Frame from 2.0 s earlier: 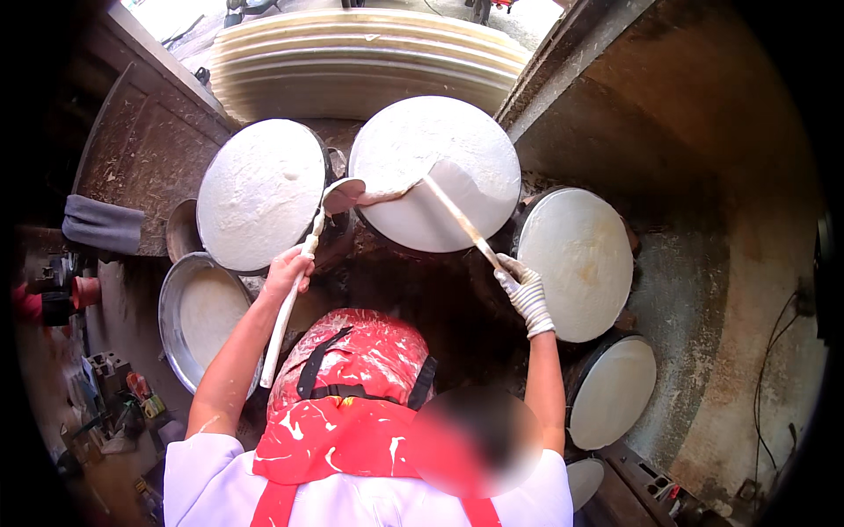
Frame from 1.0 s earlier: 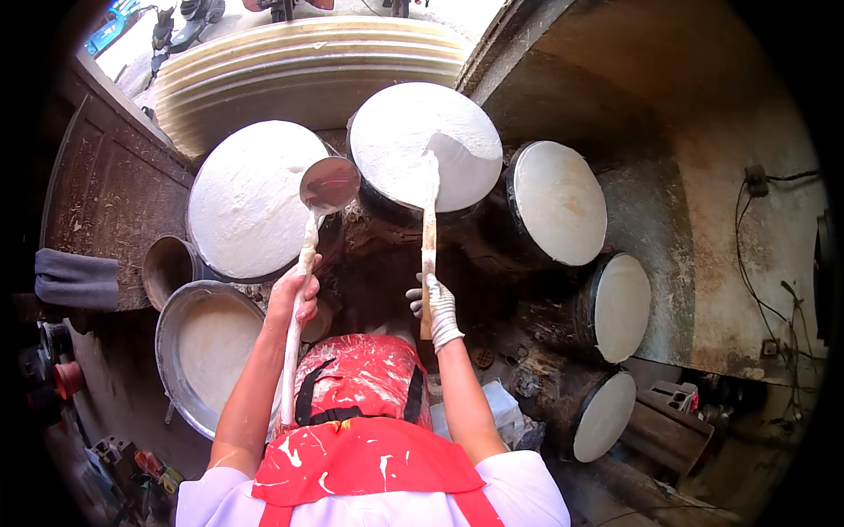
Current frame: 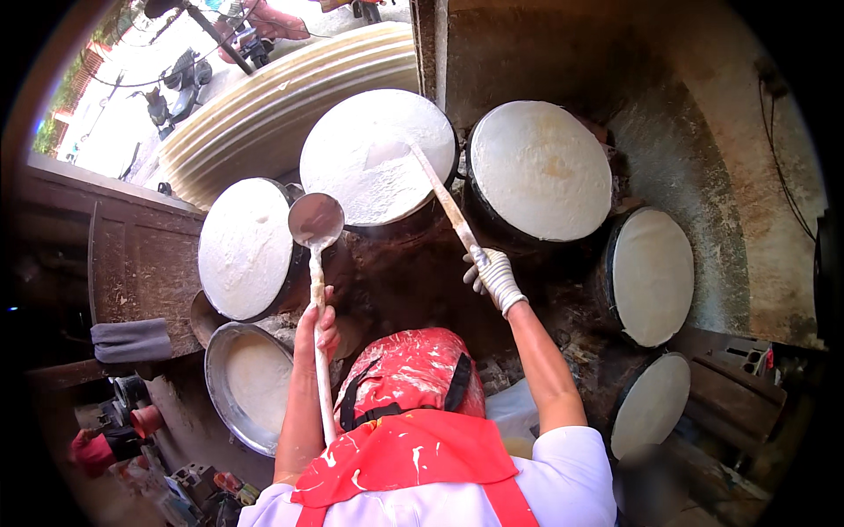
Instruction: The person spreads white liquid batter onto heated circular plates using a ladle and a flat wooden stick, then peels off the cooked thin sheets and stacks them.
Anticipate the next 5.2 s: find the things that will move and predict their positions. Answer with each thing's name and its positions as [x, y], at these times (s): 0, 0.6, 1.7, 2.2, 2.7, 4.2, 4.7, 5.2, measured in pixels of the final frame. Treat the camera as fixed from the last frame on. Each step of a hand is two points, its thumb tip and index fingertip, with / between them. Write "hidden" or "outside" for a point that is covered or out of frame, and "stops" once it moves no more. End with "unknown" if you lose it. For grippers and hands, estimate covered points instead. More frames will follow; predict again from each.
long-handled metal ladle: [318, 287] [328, 290] [298, 288] [299, 290] [302, 285] [298, 209] [292, 246] [289, 232]
flat wooden spreading stick: [452, 211] [446, 230] [422, 178] [428, 167] [417, 200] [396, 225] [329, 245] [442, 196]
left hand: [313, 307]/[329, 291] [322, 305]/[338, 288] [291, 304]/[310, 290] [293, 310]/[311, 295] [296, 302]/[313, 288] [292, 188]/[305, 185] [287, 228]/[301, 223] [282, 221]/[301, 208]
right hand: [468, 255]/[461, 270] [481, 257]/[481, 275] [442, 225]/[449, 201] [426, 215]/[433, 200] [424, 253]/[433, 234] [403, 285]/[408, 263] [356, 306]/[354, 284] [464, 251]/[468, 225]

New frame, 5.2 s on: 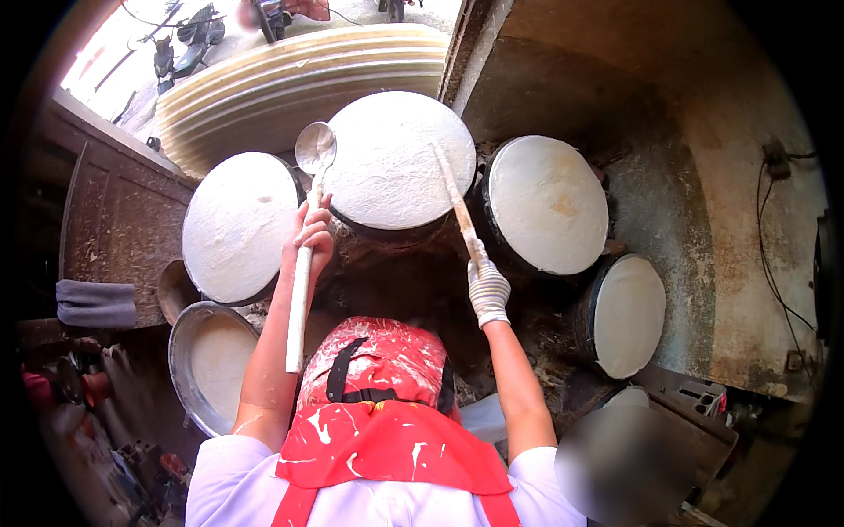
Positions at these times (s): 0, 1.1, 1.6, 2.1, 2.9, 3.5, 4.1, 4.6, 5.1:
long-handled metal ladle: [311, 217] [410, 213] [397, 214] [447, 296] [511, 393] [411, 333] [283, 367] [288, 381] [230, 421]
flat wooden spreading stick: [459, 208] [412, 229] [393, 233] [432, 308] [494, 398] [421, 337] [287, 363] [301, 372] [240, 410]
thin round cooked sheet with browned centre: [547, 204] [536, 211] [596, 231] [553, 487] [472, 467] [480, 470] hidden hidden hidden
left hand: [305, 204]/[329, 195] [411, 226]/[417, 212] [388, 224]/[404, 212] [439, 294]/[468, 293] [506, 395]/[520, 392] [420, 344]/[429, 329] [279, 359]/[286, 363] [279, 376]/[288, 371] [219, 416]/[226, 403]
right hand: [470, 264]/[479, 241] [561, 156]/[560, 151] [661, 234]/[663, 227] [517, 523]/[527, 520] [425, 449]/[445, 452] [420, 402]/[436, 383] [311, 380]/[317, 376] [338, 393]/[335, 379] [321, 438]/[300, 421]

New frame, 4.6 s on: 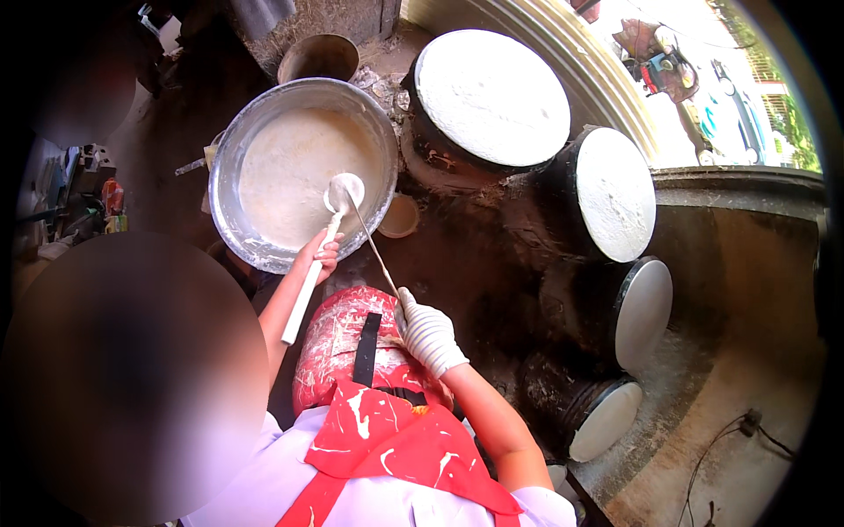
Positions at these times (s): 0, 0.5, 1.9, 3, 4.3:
long-handled metal ladle: [327, 241] [249, 221] [298, 239] [296, 235] [232, 252]
flat wooden spreading stick: [374, 250] [347, 231] [512, 99] [504, 86] [490, 104]
left hand: [324, 227]/[338, 233] [246, 201]/[269, 196] [288, 240]/[306, 229] [284, 234]/[306, 217] [229, 239]/[246, 237]
right hand: [396, 308]/[402, 291] [406, 359]/[411, 321] [520, 138]/[519, 123] [518, 122]/[515, 107] [483, 156]/[489, 143]

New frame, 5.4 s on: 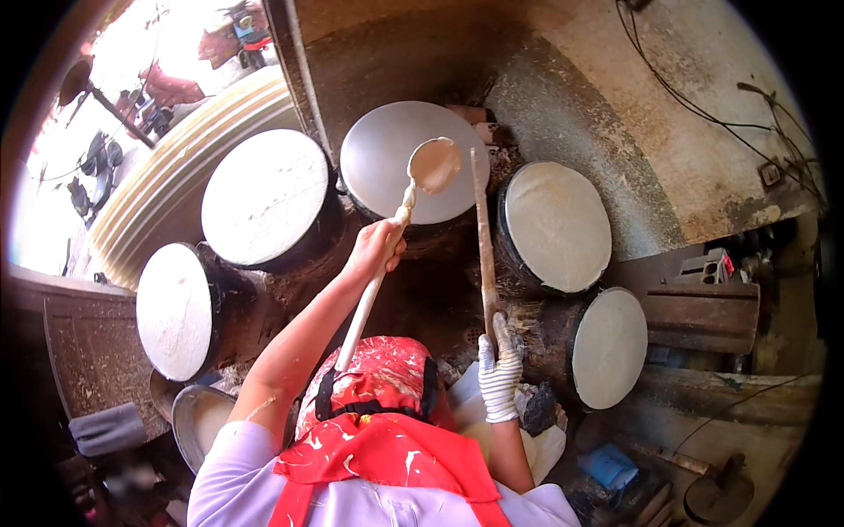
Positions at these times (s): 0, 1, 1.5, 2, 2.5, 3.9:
long-handled metal ladle: [394, 235] [417, 167] [397, 154] [384, 155] [361, 164] [326, 195]
flat wooden spreading stick: [485, 250] [469, 225] [438, 170] [438, 172] [431, 168] [421, 152]
left hand: [396, 224]/[409, 226] [435, 167]/[441, 147] [410, 150]/[411, 134] [392, 146]/[387, 135] [374, 153]/[371, 153] [326, 192]/[333, 191]
right hand: [485, 339]/[499, 317] [435, 276]/[451, 270] [425, 183]/[436, 180] [418, 198]/[424, 196] [428, 206]/[430, 201] [459, 180]/[456, 178]

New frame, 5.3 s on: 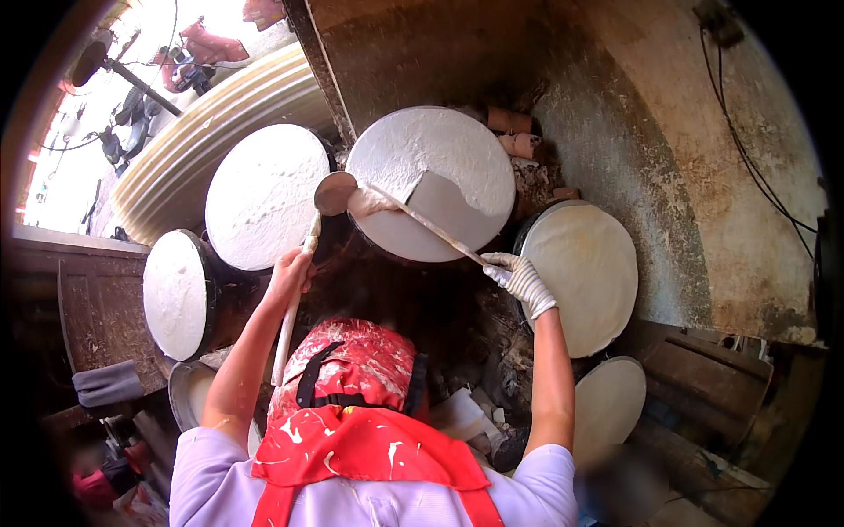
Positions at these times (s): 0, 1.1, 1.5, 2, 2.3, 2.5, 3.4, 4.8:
long-handled metal ladle: [306, 253] [259, 278] [271, 284] [315, 297] [323, 303] [323, 305] [333, 299] [308, 297]
flat wooden spreading stick: [437, 232] [393, 272] [383, 267] [428, 274] [409, 292] [479, 271] [475, 280] [433, 225]
left hand: [309, 252]/[313, 261] [253, 287]/[274, 280] [267, 293]/[286, 284] [310, 304]/[327, 293] [318, 308]/[335, 297] [319, 310]/[335, 298] [325, 305]/[343, 295] [300, 303]/[321, 293]
right hand: [489, 266]/[487, 256] [381, 310]/[377, 304] [380, 311]/[370, 316] [455, 320]/[442, 328] [441, 328]/[434, 343] [499, 310]/[488, 326] [490, 330]/[478, 345] [439, 277]/[449, 260]

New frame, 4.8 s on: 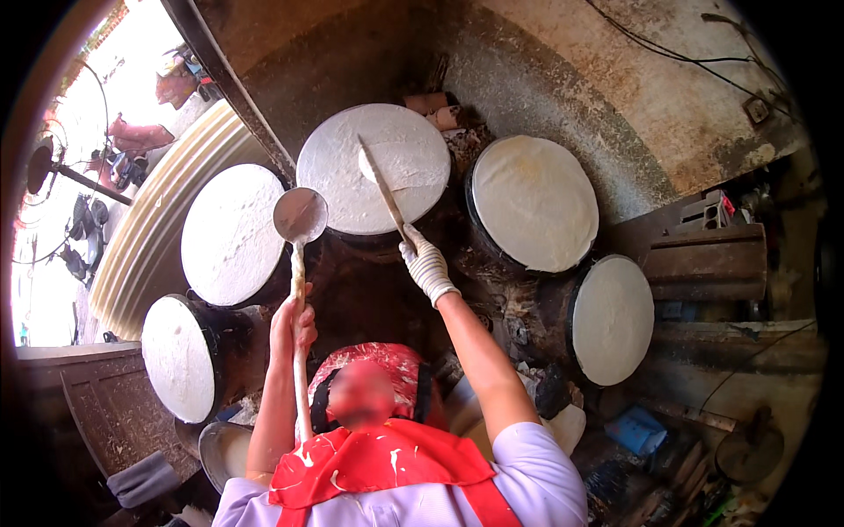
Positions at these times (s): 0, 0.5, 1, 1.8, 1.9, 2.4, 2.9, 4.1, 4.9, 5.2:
long-handled metal ladle: [298, 292] [320, 264] [306, 232] [264, 194] [253, 217] [255, 261] [342, 240] [388, 220] [434, 330] [461, 377]
flat wooden spreading stick: [389, 200] [423, 182] [446, 222] [361, 217] [339, 225] [338, 208] [343, 247] [378, 233] [419, 342] [448, 384]
thin round pale cooked sheet: [534, 203] [534, 203] [534, 203] [534, 203] [534, 203] [534, 203] [534, 203] [570, 213] [513, 452] [495, 438]
left hand: [292, 298]/[309, 287] [315, 256]/[330, 249] [318, 211]/[320, 220] [264, 165]/[280, 161] [252, 191]/[270, 185] [254, 247]/[275, 239] [338, 245]/[356, 238] [376, 225]/[399, 217] [427, 325]/[455, 321] [459, 374]/[479, 370]
right hand: [411, 244]/[414, 226] [441, 230]/[441, 214] [464, 254]/[456, 251] [370, 271]/[375, 250] [361, 273]/[365, 253] [348, 259]/[349, 243] [414, 274]/[411, 267] [632, 202]/[633, 199] [480, 504]/[492, 495] [462, 455]/[483, 451]

